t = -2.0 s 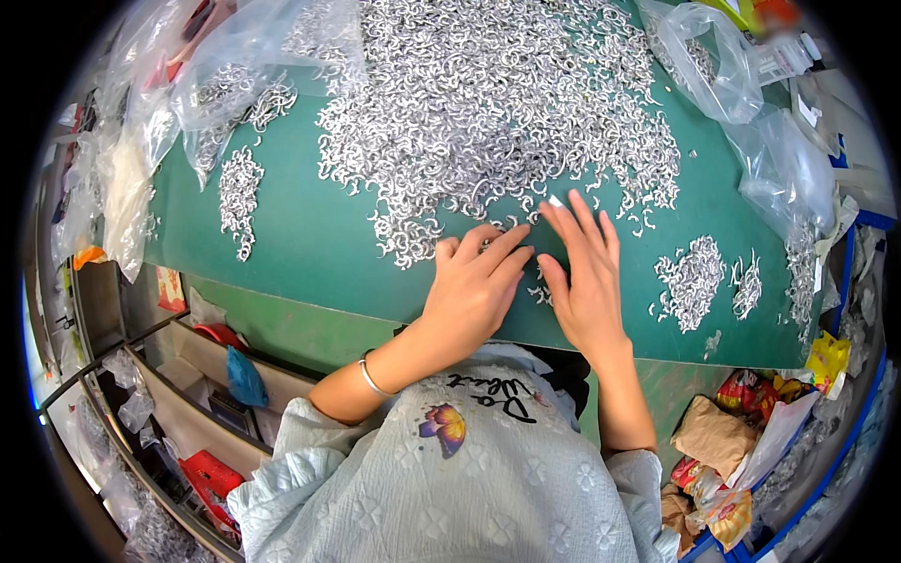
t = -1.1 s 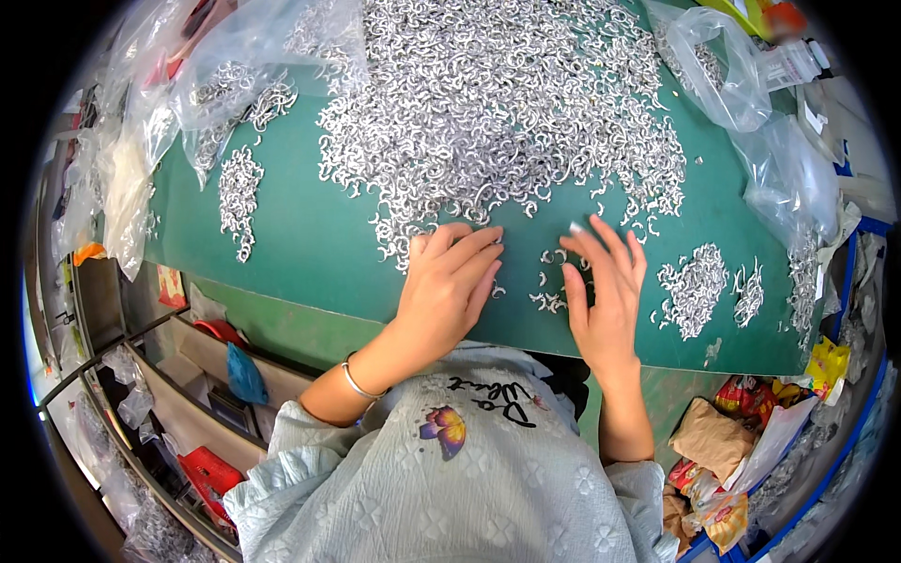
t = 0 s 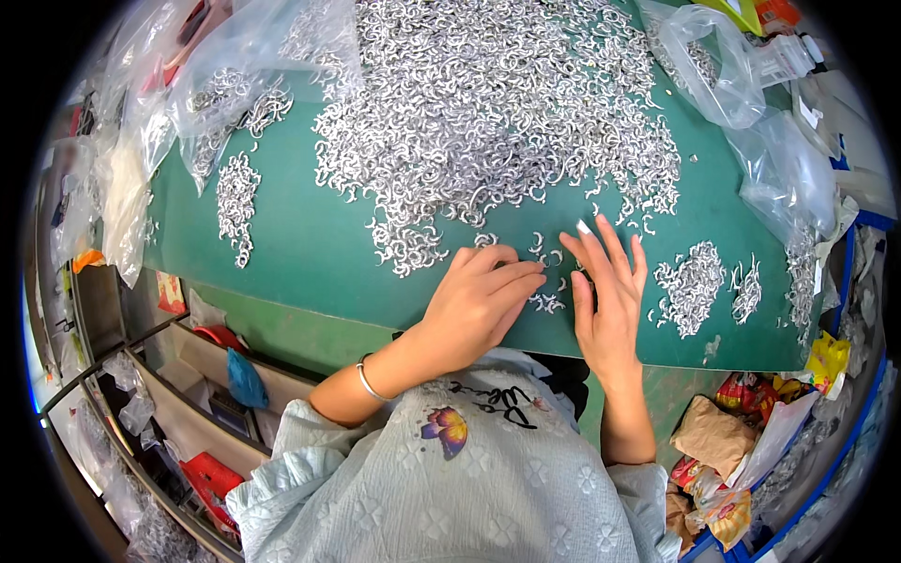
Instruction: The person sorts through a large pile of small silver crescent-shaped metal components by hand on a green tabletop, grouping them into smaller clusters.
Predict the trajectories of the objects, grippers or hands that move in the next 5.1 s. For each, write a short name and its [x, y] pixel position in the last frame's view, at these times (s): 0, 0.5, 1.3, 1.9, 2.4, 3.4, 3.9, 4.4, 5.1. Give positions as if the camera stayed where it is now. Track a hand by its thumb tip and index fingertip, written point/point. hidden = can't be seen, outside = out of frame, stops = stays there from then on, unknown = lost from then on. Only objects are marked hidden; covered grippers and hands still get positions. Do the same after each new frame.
small handful of silver crescent pieces: hidden hidden [591, 272] [601, 275] [601, 275] [590, 285] [569, 325] [548, 351] [543, 364]
left hand: [520, 296]/[540, 278] [523, 290]/[540, 272] [530, 316]/[555, 293] [539, 333]/[567, 309] [558, 292]/[582, 258] [546, 387]/[562, 389] [558, 315]/[586, 335] [558, 325]/[583, 329] [562, 352]/[575, 365]
right hand: [576, 270]/[581, 229] [551, 273]/[557, 228] [591, 294]/[604, 251] [629, 288]/[632, 250] [636, 304]/[640, 278] [596, 311]/[600, 265] [573, 351]/[576, 300] [566, 342]/[583, 281] [551, 323]/[566, 273]

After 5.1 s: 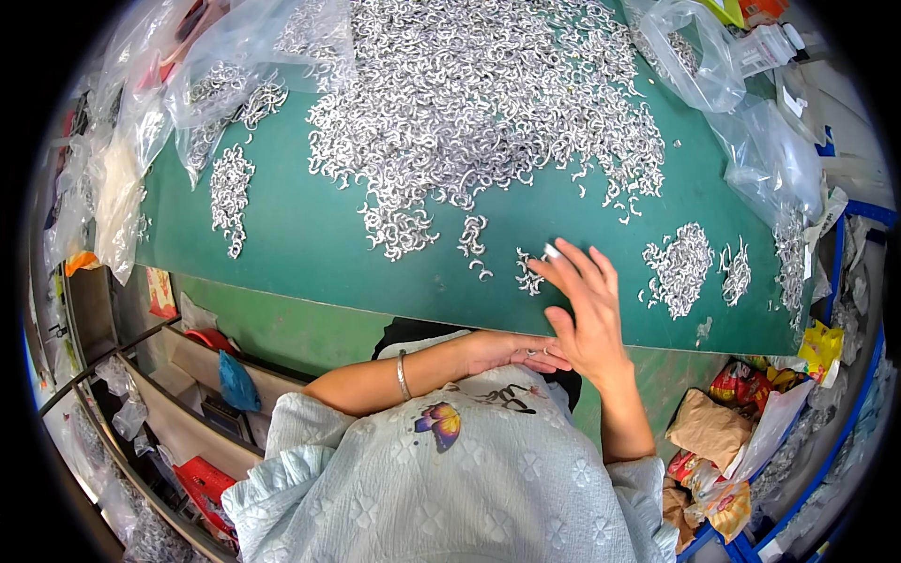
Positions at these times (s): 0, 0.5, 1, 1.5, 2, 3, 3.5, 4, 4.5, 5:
loose batch of silver crescent pieces: hidden hidden hidden hidden hidden hidden [419, 212] [455, 224] [469, 241] [477, 235]
left hand: [553, 339]/[567, 353] [554, 340]/[567, 343] [551, 336]/[564, 344] [547, 321]/[563, 347] [351, 321]/[377, 336] [374, 238]/[371, 201] [409, 231]/[397, 177] [432, 256]/[443, 229] [415, 212]/[454, 165] [416, 268]/[437, 242]
right hand: [541, 305]/[554, 255] [555, 312]/[569, 263] [556, 326]/[562, 282] [553, 372]/[554, 339] [573, 311]/[570, 288] [564, 279]/[568, 244] [427, 253]/[423, 179] [459, 240]/[452, 177] [484, 214]/[481, 157] [507, 293]/[492, 247]

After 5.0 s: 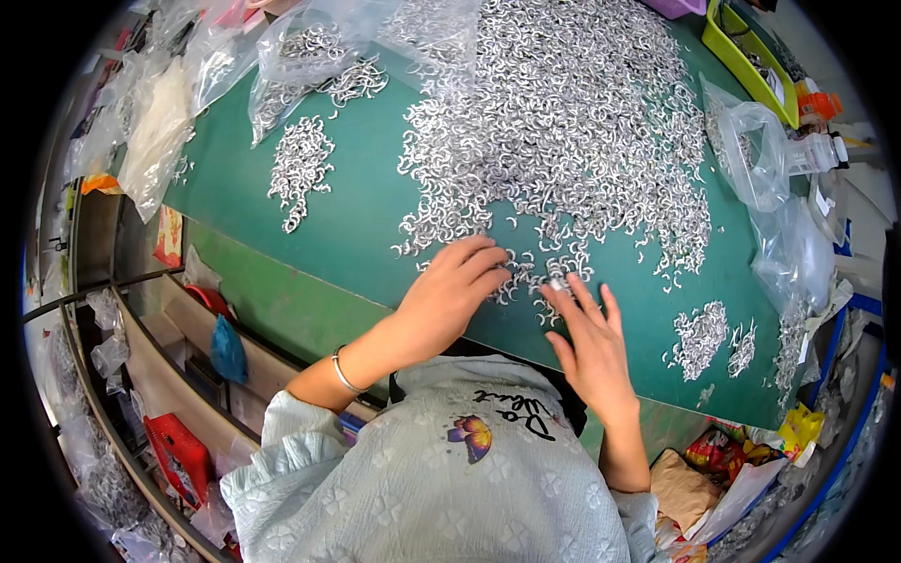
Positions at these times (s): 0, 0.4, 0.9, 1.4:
left hand: [476, 290]/[505, 271] [457, 244]/[475, 227] [528, 248]/[560, 212] [504, 310]/[529, 279]
right hand: [553, 331]/[554, 288] [565, 334]/[569, 294] [559, 257]/[576, 206] [549, 329]/[557, 281]

